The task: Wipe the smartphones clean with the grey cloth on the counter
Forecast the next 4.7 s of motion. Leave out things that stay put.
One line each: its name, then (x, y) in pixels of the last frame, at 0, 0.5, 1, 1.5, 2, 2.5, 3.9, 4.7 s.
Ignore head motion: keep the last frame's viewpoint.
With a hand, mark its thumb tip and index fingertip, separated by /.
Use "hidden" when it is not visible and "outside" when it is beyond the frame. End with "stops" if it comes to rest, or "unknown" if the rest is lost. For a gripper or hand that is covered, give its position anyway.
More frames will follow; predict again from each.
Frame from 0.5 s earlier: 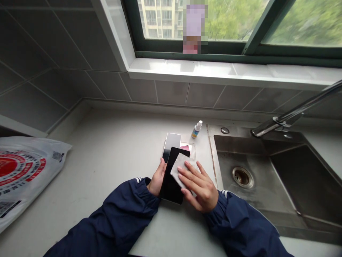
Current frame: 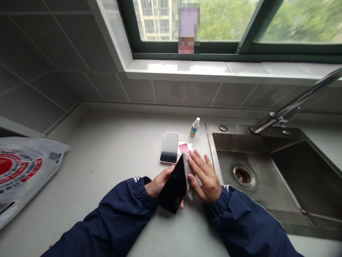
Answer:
white-backed smartphone with oval camera: (175, 186) (173, 190) (174, 192) (169, 174) (172, 182) (178, 178) (174, 182) (175, 183)
grey cleaning cloth: (188, 173) (190, 180) (192, 180) (190, 170) (196, 169) (186, 160) (175, 164) (180, 160)
left hand: (174, 165)/(187, 189) (177, 168)/(186, 196) (179, 170)/(194, 187) (163, 156)/(182, 172) (171, 165)/(180, 155) (162, 155)/(181, 152) (167, 158)/(181, 153) (167, 158)/(184, 154)
right hand: (192, 176)/(188, 159) (193, 168)/(190, 158) (196, 165)/(195, 163) (196, 163)/(196, 159) (199, 161)/(199, 157) (195, 171)/(195, 157) (179, 188)/(173, 171) (185, 179)/(181, 163)

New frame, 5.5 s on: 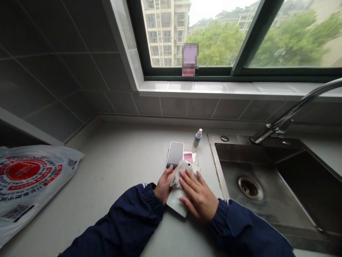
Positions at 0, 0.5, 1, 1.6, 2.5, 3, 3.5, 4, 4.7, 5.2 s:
white-backed smartphone with oval camera: (183, 188) (184, 188) (184, 187) (184, 188) (184, 191) (185, 194) (183, 194) (185, 195) (182, 184) (175, 176)
grey cleaning cloth: (180, 176) (177, 178) (175, 181) (175, 180) (178, 176) (186, 172) (184, 174) (188, 168) (174, 186) (174, 189)
left hand: (175, 165)/(188, 164) (174, 165)/(189, 164) (174, 165)/(189, 165) (174, 166)/(188, 165) (175, 166)/(192, 168) (179, 169)/(193, 167) (178, 169)/(192, 170) (178, 168)/(191, 166) (170, 168)/(183, 163) (158, 161)/(174, 156)
right hand: (185, 196)/(179, 178) (185, 196)/(178, 179) (184, 200)/(176, 183) (183, 201)/(176, 183) (183, 195)/(179, 177) (190, 183)/(186, 169) (191, 187)/(184, 176) (193, 181)/(188, 168) (179, 209)/(172, 191) (186, 200)/(176, 195)

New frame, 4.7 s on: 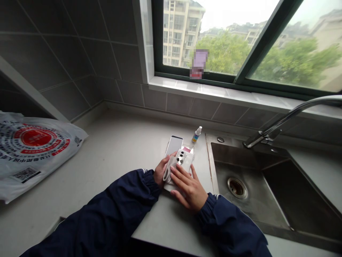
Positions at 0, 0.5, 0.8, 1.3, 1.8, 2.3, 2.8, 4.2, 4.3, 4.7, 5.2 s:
white-backed smartphone with oval camera: (179, 170) (173, 163) (170, 155) (174, 158) (177, 157) (194, 155) (191, 155) (190, 151) stops
smartphone with pale rim: (174, 148) (174, 148) (174, 148) (174, 148) (174, 148) (174, 148) (175, 148) (175, 168) stops
grey cleaning cloth: (171, 171) (171, 173) (184, 167) (185, 182) (185, 180) (192, 179) (191, 178) (201, 159) (196, 156) (187, 161) (181, 162)
left hand: (170, 155)/(181, 153) (160, 147)/(174, 146) (155, 144)/(168, 140) (156, 145)/(169, 140) (161, 148)/(170, 140) (174, 155)/(172, 142) (176, 148)/(170, 136) (172, 154)/(188, 164) (173, 154)/(189, 163) stops
right hand: (174, 191)/(169, 175) (181, 183)/(173, 177) (192, 174)/(188, 169) (176, 185)/(182, 166) (179, 177)/(181, 162) (193, 163)/(191, 175) (189, 163)/(187, 172) (205, 159)/(209, 150) (197, 166)/(201, 151) (187, 175)/(184, 161) (180, 183)/(175, 167)

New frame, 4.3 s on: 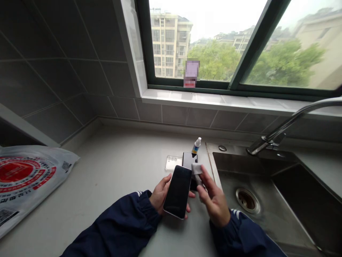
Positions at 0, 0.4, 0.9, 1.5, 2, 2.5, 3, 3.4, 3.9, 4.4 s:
grey cleaning cloth: (198, 173) (188, 180) (182, 182) (178, 192) (183, 182) (183, 182) (182, 182) (173, 197) (180, 188) (185, 181)
right hand: (200, 186)/(203, 167) (190, 198)/(185, 181) (183, 210)/(176, 189) (182, 216)/(175, 196) (182, 207)/(180, 184) (183, 207)/(180, 184) (183, 207)/(180, 185) (173, 230)/(168, 201) unknown

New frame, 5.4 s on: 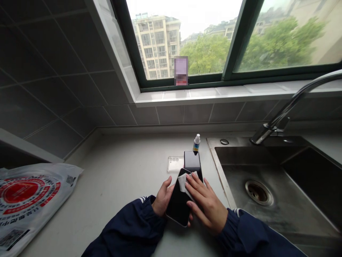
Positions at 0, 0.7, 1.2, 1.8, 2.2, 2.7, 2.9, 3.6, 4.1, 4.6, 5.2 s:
smartphone with pale rim: (181, 197) (180, 193) (181, 193) (182, 199) (181, 196) (182, 200) (181, 196) (180, 201) (183, 201) (180, 207) (185, 206)
grey cleaning cloth: (187, 182) (176, 203) (178, 200) (182, 190) (181, 198) (180, 197) (176, 209) (190, 181) (178, 201) (186, 185) (193, 192)
left hand: (173, 176)/(192, 178) (171, 172)/(194, 181) (172, 173)/(192, 177) (174, 176)/(193, 182) (170, 173)/(192, 179) (173, 177)/(193, 184) (169, 174)/(192, 180) (176, 179)/(194, 180) (170, 177)/(191, 183) (179, 194)/(196, 187) (180, 193)/(198, 184)
right hand: (192, 202)/(185, 184) (184, 227)/(173, 210) (185, 220)/(174, 207) (182, 222)/(177, 193) (185, 221)/(176, 202) (180, 229)/(175, 199) (181, 240)/(172, 221) (190, 200)/(190, 177) (178, 230)/(172, 201) (191, 202)/(185, 186) (203, 185)/(199, 178)

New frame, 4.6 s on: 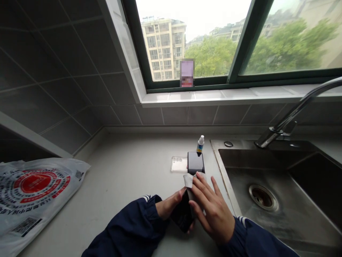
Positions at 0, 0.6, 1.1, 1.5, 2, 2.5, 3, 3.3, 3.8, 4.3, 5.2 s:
smartphone with pale rim: (184, 205) (189, 205) (187, 200) (180, 199) (180, 202) (181, 202) (181, 193) (184, 201) (185, 199) (186, 193) (186, 202)
grey cleaning cloth: (190, 184) (197, 192) (196, 185) (194, 187) (195, 192) (199, 190) (198, 183) (197, 187) (200, 184) (182, 215) (195, 196)
left hand: (184, 192)/(200, 187) (185, 191)/(202, 184) (179, 177)/(197, 176) (171, 171)/(196, 181) (173, 173)/(201, 192) (173, 173)/(203, 196) (170, 172)/(196, 181) (177, 178)/(195, 180) (180, 178)/(194, 185) (179, 177)/(191, 184) (184, 191)/(196, 189)
right hand: (195, 201)/(189, 186) (206, 185)/(203, 179) (207, 182)/(204, 174) (203, 189)/(201, 177) (198, 204)/(199, 174) (202, 194)/(198, 176) (209, 183)/(201, 174) (204, 184)/(200, 176) (205, 187)/(205, 184) (192, 214)/(198, 215) (200, 198)/(206, 202)

